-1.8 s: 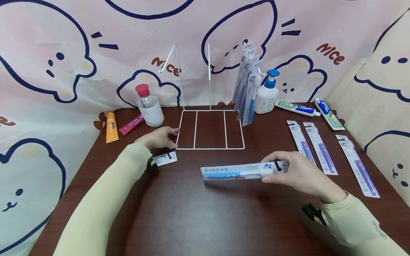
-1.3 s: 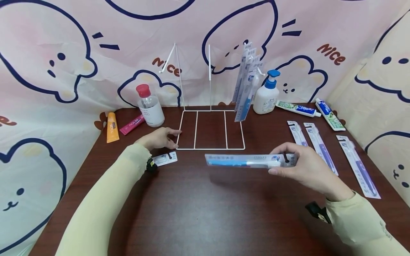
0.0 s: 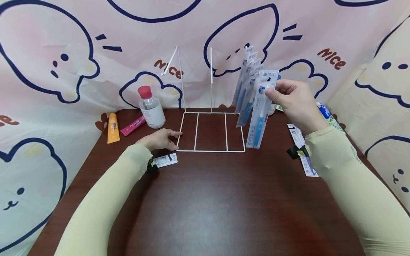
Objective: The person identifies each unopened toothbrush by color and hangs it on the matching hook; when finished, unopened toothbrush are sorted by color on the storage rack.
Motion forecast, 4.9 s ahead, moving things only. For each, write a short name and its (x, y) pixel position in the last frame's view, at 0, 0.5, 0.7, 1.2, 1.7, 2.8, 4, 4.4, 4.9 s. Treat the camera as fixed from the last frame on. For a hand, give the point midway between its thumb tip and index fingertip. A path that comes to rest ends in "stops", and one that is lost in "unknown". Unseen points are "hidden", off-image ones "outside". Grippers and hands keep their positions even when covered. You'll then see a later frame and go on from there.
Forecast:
blue toothbrush in package: (261, 110) (255, 104) (253, 100) stops
purple toothbrush in package: (301, 146) (301, 146) (301, 146) (301, 146) (301, 146) (303, 148) (290, 155) (253, 150) (218, 117)
right hand: (261, 89) (255, 87) (253, 88) (253, 89) (264, 93) (298, 146) (285, 157) (248, 150) (213, 117)

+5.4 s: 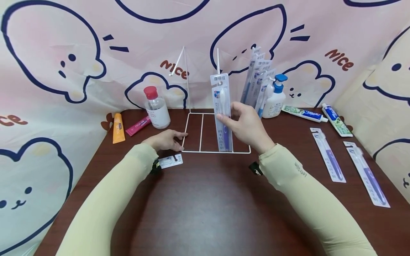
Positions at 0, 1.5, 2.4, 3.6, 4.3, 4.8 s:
purple toothbrush in package: (222, 114) (215, 82) (217, 82) (237, 78) stops
right hand: (215, 113) (210, 82) (211, 86) (272, 146) (321, 152) (323, 153)

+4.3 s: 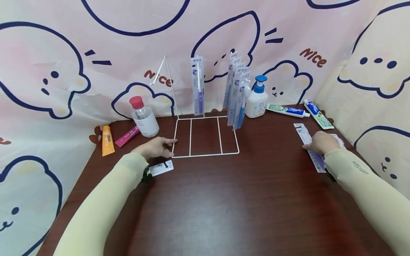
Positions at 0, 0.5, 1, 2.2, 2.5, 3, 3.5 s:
purple toothbrush in package: (310, 147) (312, 149) (315, 142) (204, 117) (202, 112) (200, 97) (199, 92)
right hand: (303, 146) (305, 147) (308, 141) (200, 121) (198, 114) (196, 99) (194, 93)

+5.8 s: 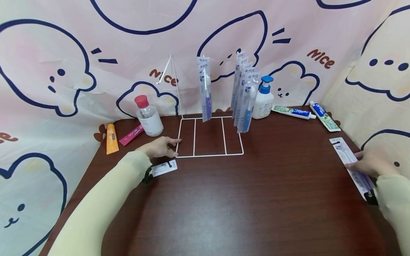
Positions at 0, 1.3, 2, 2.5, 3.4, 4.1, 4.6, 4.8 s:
purple toothbrush in package: hidden (218, 122) (210, 114) (208, 108) (205, 99) stops

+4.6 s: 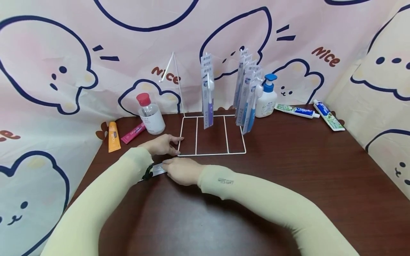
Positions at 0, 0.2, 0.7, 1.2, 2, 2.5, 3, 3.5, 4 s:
blue toothbrush in package: (156, 170) (154, 172) (163, 188) (184, 178) (243, 148) (263, 118) (259, 110) (254, 105) (253, 104)
right hand: (161, 170) (160, 170) (185, 178) (210, 176) (243, 124) (267, 81) (263, 73) (259, 76) (260, 76)

